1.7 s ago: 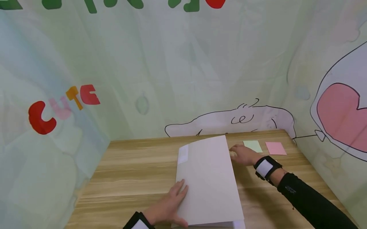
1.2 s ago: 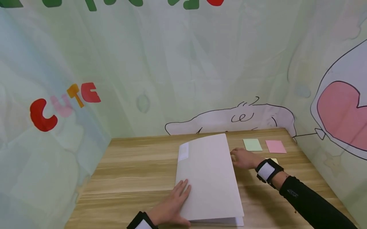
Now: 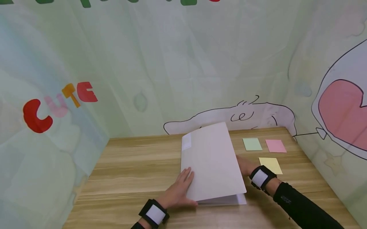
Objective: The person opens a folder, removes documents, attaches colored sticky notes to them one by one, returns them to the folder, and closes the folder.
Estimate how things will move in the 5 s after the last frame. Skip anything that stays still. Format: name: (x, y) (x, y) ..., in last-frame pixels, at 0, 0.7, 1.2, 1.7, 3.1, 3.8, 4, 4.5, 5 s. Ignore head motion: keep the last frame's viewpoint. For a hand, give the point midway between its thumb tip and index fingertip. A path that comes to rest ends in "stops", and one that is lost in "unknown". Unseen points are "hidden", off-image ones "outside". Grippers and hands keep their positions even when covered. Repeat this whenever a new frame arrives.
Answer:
white folder with metal clip: (211, 165) (212, 162) (208, 160) (198, 161) (179, 164) stops
left hand: (189, 186) (190, 181) (185, 182) (176, 182) (157, 174) (139, 171) (131, 169) (119, 171) (114, 176)

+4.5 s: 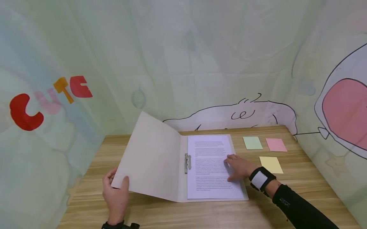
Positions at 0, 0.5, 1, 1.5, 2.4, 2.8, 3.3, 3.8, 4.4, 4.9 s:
white folder with metal clip: (178, 165) (178, 166) (178, 166) (178, 166) (179, 167) (179, 151) (179, 151) (179, 150) stops
left hand: (116, 171) (111, 177) (122, 183) (138, 181) (167, 168) (178, 164) (180, 163) (180, 164) (179, 167) (179, 168)

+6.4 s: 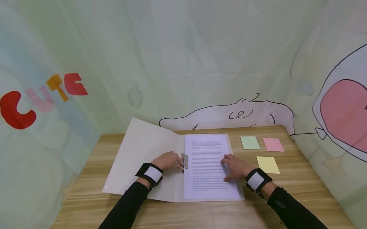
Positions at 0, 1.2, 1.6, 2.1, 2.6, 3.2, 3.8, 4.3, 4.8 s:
white folder with metal clip: (175, 149) (180, 169) (179, 170) (180, 170) (183, 169) (183, 170) (182, 163) stops
left hand: (175, 166) (177, 151) (177, 149) (176, 145) (177, 147) (176, 149) (178, 161) (183, 184) (181, 207)

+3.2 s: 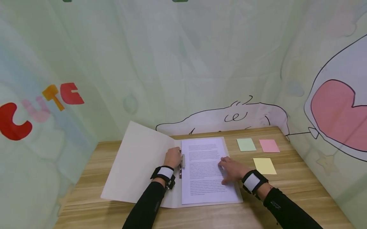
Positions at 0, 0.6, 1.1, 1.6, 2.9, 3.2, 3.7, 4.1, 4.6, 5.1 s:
white folder with metal clip: (177, 173) (175, 166) (175, 166) (175, 166) (172, 171) (171, 170) (170, 171) (164, 172) (158, 174) (147, 174)
left hand: (173, 153) (175, 166) (181, 188) (180, 211) (157, 187) (159, 184) (155, 185) (149, 189) (137, 190) (123, 192)

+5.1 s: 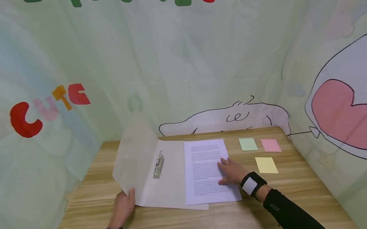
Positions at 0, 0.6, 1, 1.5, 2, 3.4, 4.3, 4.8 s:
white folder with metal clip: (153, 170) (137, 170) (127, 170) (117, 169) (111, 168) hidden (109, 166) (109, 166)
left hand: (127, 189) (108, 189) (96, 190) (84, 190) (79, 190) unknown

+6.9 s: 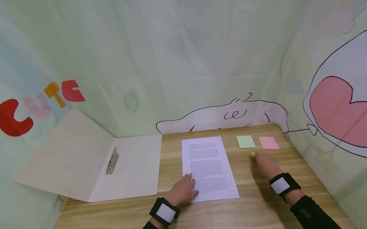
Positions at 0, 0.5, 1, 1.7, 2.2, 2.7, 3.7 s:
yellow sticky note pad: (255, 155) (237, 153) (212, 160) (196, 165) (197, 166) (197, 167) (202, 171)
left hand: (189, 185) (194, 180) (198, 166) (190, 159) (189, 159) (190, 160) (195, 162)
right hand: (250, 160) (233, 158) (207, 161) (188, 168) (192, 175) (192, 174) (195, 164)

